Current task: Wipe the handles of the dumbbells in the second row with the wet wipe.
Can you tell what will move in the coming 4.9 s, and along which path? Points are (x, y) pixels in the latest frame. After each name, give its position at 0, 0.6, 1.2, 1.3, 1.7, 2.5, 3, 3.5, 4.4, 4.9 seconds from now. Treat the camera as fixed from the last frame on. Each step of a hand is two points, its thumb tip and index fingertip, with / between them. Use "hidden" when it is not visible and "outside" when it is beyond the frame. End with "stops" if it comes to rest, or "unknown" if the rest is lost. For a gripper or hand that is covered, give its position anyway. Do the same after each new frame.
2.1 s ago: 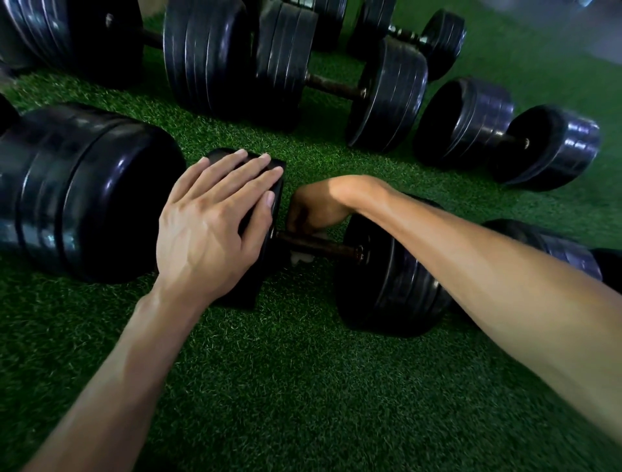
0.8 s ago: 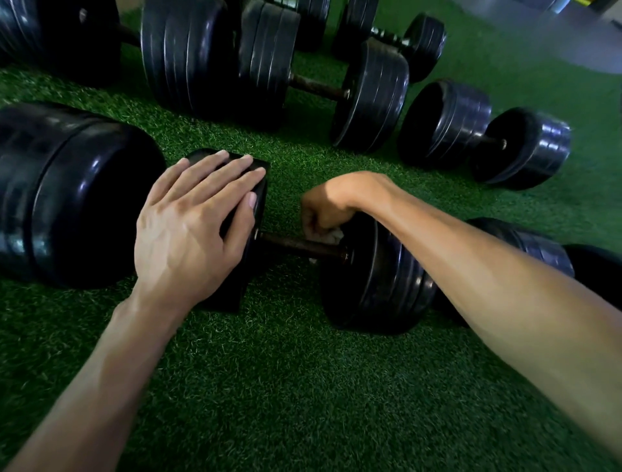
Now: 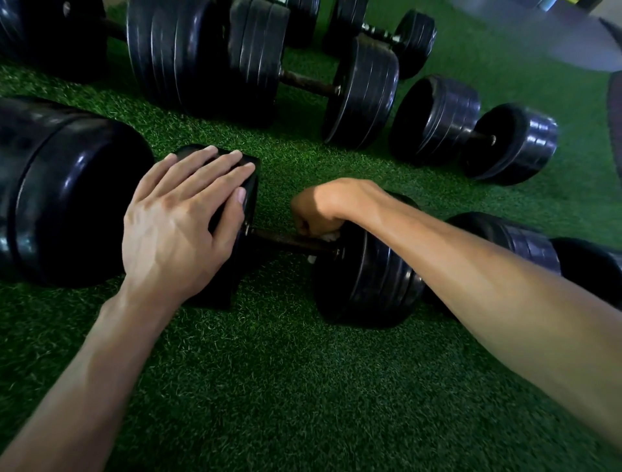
crumpled white wet wipe: (324, 240) (261, 276) (266, 260) (266, 258) (292, 263) (311, 268) (301, 263) (270, 221) (278, 224) (281, 230)
right hand: (318, 222)/(319, 231) (269, 279)/(256, 271) (265, 264)/(261, 254) (269, 262)/(262, 250) (292, 271)/(292, 258) (307, 266)/(312, 258) (301, 270)/(310, 256) (277, 235)/(272, 225) (274, 218)/(269, 227) (275, 220)/(274, 231)

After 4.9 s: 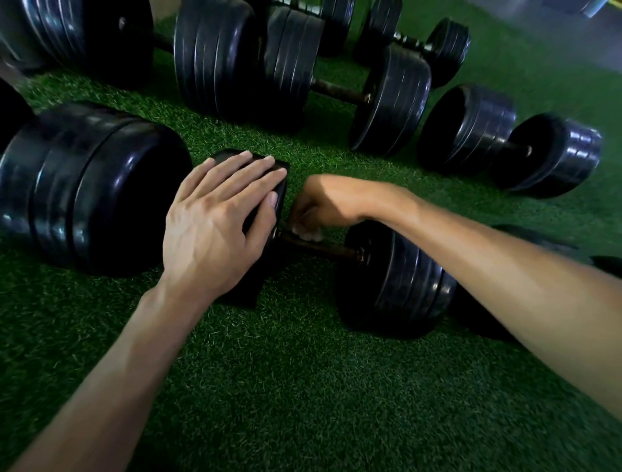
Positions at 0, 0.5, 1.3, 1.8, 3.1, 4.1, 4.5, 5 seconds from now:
crumpled white wet wipe: (307, 234) (312, 229) (320, 206) (326, 192) (316, 168) (338, 168) (320, 162) (331, 163)
black dumbbell with rusty handle: (319, 246) (323, 240) (321, 217) (321, 197) (321, 175) (325, 170) (325, 167) (327, 165)
left hand: (270, 188)/(277, 165) (276, 165)/(284, 153) (282, 157)/(278, 135) (301, 118)/(296, 111) (297, 102)/(294, 90) (301, 83)/(297, 81) (293, 105)/(289, 83) (294, 103)/(290, 80)
right hand: (302, 223)/(300, 234) (302, 217)/(301, 229) (313, 193)/(312, 206) (316, 178)/(314, 187) (311, 153)/(315, 164) (330, 160)/(326, 162) (317, 149)/(316, 156) (328, 155)/(328, 163)

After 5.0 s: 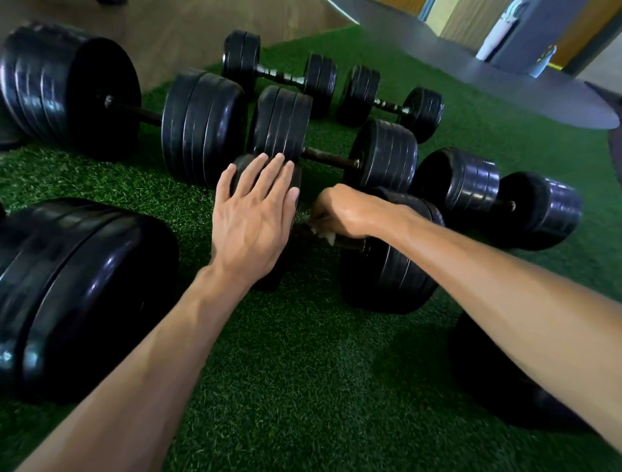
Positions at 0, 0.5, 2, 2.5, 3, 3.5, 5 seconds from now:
crumpled white wet wipe: (327, 235) (335, 250) (316, 355) (347, 350) (305, 255) (105, 164) outside
black dumbbell with rusty handle: (323, 236) (320, 255) (321, 370) (317, 360) stops
left hand: (289, 186)/(284, 162) (279, 244)/(273, 204) (241, 405)/(242, 349) (252, 370)/(249, 316) (227, 313)/(233, 279) (2, 138)/(13, 127) outside
right hand: (323, 227)/(323, 234) (345, 238)/(334, 236) (318, 341)/(310, 363) (341, 343)/(337, 355) (308, 245)/(296, 249) (99, 158)/(102, 170) outside

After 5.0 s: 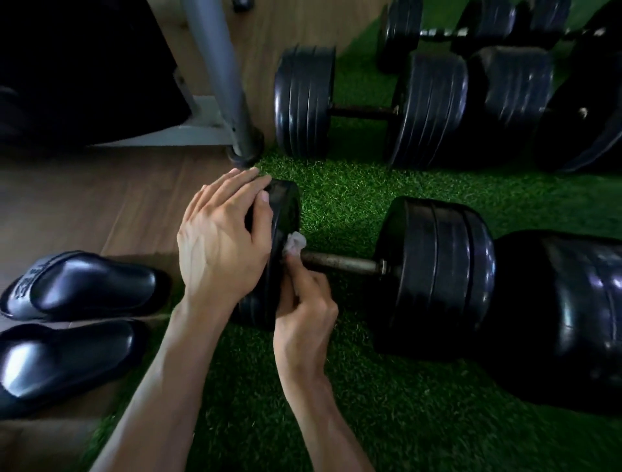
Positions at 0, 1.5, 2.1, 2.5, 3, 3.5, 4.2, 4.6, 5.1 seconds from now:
crumpled white wet wipe: (294, 244) (296, 230) (289, 277) (291, 277) (297, 243) (315, 258) (385, 238) (378, 267) (369, 290)
left hand: (259, 192)/(266, 177) (259, 190)/(267, 176) (258, 190)/(267, 176) (259, 189)/(267, 176) (260, 188)/(268, 175) (287, 215)/(300, 190) (370, 257)/(373, 250) (368, 293)/(376, 283) (370, 285)/(375, 283)
right hand: (288, 269)/(282, 250) (302, 233)/(286, 234) (291, 275)/(293, 265) (287, 282)/(291, 271) (297, 247)/(285, 233) (313, 252)/(307, 242) (422, 193)/(405, 193) (415, 187)/(405, 193) (419, 188)/(409, 198)

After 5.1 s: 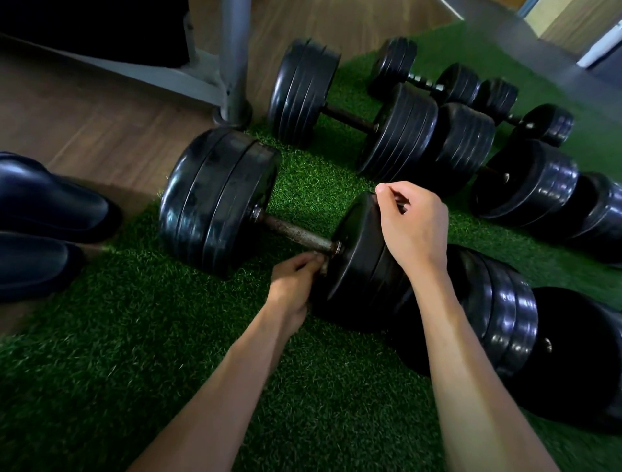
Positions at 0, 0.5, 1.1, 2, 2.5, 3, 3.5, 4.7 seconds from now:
crumpled white wet wipe: (322, 265) (325, 255) (344, 222) (334, 218) (337, 235) (337, 237) (314, 230) (283, 235)
left hand: (323, 261)/(328, 259) (328, 271)/(329, 258) (329, 241)/(340, 234) (274, 172)/(279, 145) (268, 162)/(267, 143) (265, 151)/(271, 139) (256, 146)/(268, 140) (255, 144)/(267, 141)
right hand: (385, 182)/(375, 190) (385, 181)/(375, 192) (389, 188)/(377, 190) (350, 203)/(337, 211) (335, 233)/(334, 237) (337, 229)/(335, 233) (310, 218)/(299, 223) (293, 213)/(281, 223)

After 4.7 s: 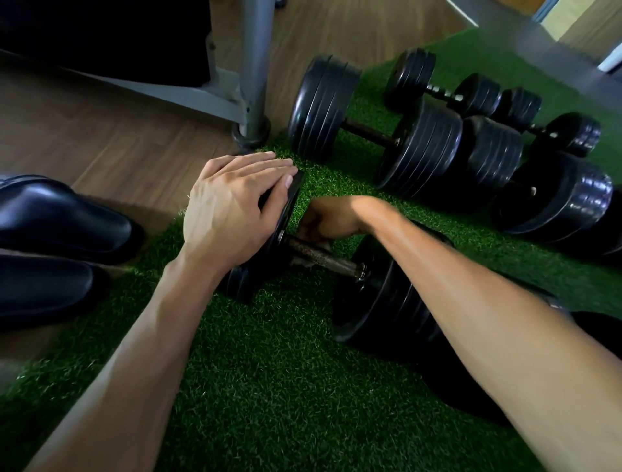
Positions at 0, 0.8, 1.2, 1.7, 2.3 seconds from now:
crumpled white wet wipe: (305, 256) (340, 250) (354, 252) (354, 254) (299, 229)
right hand: (316, 234)/(303, 244) (333, 241)/(321, 246) (347, 235)/(336, 239) (351, 240)/(344, 235) (312, 224)/(306, 234)

